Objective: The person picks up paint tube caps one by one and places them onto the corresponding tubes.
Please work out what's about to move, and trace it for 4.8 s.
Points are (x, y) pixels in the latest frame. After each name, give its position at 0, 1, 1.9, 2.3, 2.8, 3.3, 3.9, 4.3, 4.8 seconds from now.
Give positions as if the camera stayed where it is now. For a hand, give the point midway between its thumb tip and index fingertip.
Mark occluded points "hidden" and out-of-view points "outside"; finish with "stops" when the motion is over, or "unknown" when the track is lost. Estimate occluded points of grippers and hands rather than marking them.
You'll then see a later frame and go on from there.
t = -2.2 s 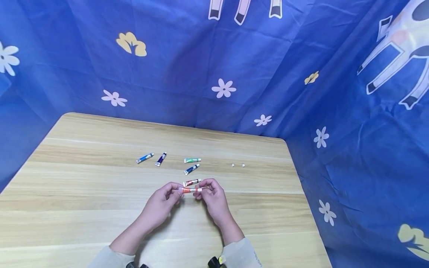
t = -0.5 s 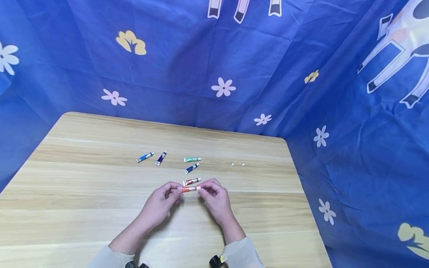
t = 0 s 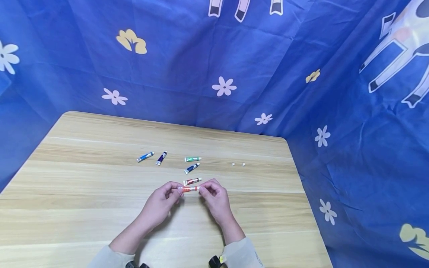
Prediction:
left hand: (171, 191) (173, 194) (176, 196) (175, 196) (176, 198) (176, 199) (176, 197) (174, 194) (162, 190)
right hand: (187, 189) (187, 191) (189, 194) (189, 194) (189, 196) (189, 197) (190, 197) (192, 195) (201, 188)

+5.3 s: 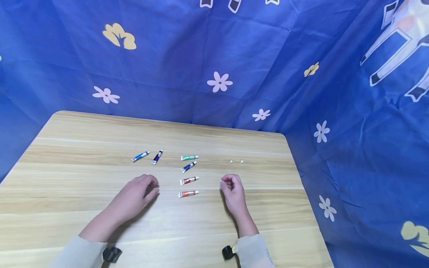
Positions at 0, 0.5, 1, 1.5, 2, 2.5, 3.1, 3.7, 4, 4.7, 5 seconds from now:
left hand: (146, 189) (133, 185) (122, 178) (116, 168) (118, 159) (125, 154) (125, 158) (125, 159) (125, 159) (122, 158) (119, 155)
right hand: (210, 182) (218, 180) (231, 176) (237, 167) (237, 161) (234, 159) (230, 159) (229, 160) (229, 160) (232, 158) (235, 157)

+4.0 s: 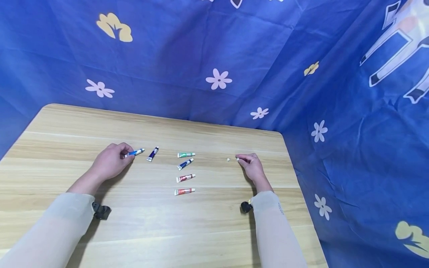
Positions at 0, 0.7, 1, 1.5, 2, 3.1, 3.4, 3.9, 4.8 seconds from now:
light blue paint tube: (135, 153) (133, 152) (131, 149) (124, 147) (114, 152) (116, 165) (121, 169) (132, 170) (157, 179)
small white cap: (238, 159) (242, 158) (243, 158) (250, 156) (258, 154) (260, 167) (258, 170) (236, 173) (207, 184)
left hand: (120, 156) (117, 155) (114, 151) (108, 150) (99, 158) (97, 170) (101, 172) (113, 173) (138, 180)
right hand: (226, 158) (230, 156) (232, 155) (238, 155) (246, 155) (251, 167) (248, 169) (225, 174) (194, 187)

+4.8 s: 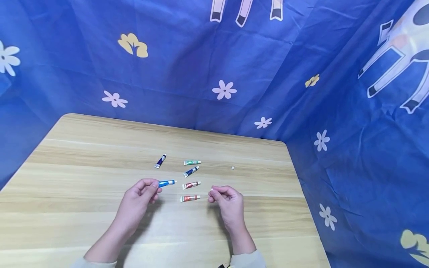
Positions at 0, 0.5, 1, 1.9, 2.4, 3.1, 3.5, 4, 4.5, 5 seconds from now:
light blue paint tube: (166, 183) (180, 190) (187, 196) (188, 198) (191, 200) (189, 198) (190, 199) (190, 198) (192, 200) (193, 202)
small white cap: (212, 189) (204, 194) (199, 194) (198, 196) (201, 199) (199, 197) (200, 197) (199, 197) (200, 200) (201, 203)
left hand: (147, 184) (162, 190) (169, 195) (169, 198) (173, 200) (170, 199) (170, 200) (171, 200) (173, 200) (176, 204)
right hand: (200, 191) (193, 194) (187, 196) (187, 197) (188, 200) (187, 195) (188, 199) (188, 198) (188, 201) (190, 204)

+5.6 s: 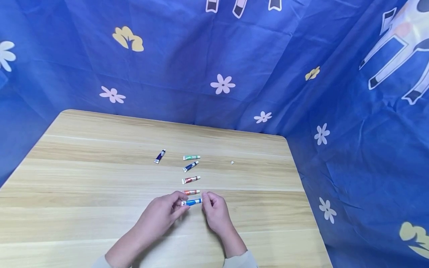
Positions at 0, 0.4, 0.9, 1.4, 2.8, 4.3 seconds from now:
left hand: (176, 205) (175, 206) (173, 204) (173, 207) (155, 195) (144, 163)
right hand: (192, 202) (190, 205) (195, 201) (195, 199) (217, 182) (226, 161)

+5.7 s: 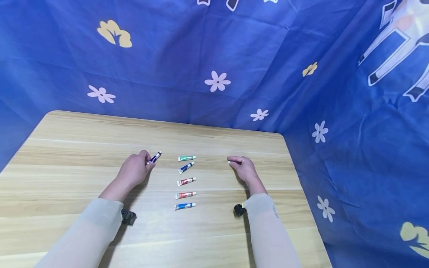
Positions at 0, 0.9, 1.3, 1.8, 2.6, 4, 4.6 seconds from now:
purple paint tube: (154, 158) (154, 158) (154, 158) (153, 160) (148, 166) (158, 198) (168, 202)
small white cap: (229, 162) (227, 163) (227, 163) (227, 163) (241, 158) (218, 190) (190, 201)
left hand: (139, 164) (139, 165) (139, 165) (138, 166) (129, 169) (138, 200) (148, 204)
right hand: (217, 160) (215, 162) (214, 163) (214, 162) (230, 157) (205, 190) (177, 205)

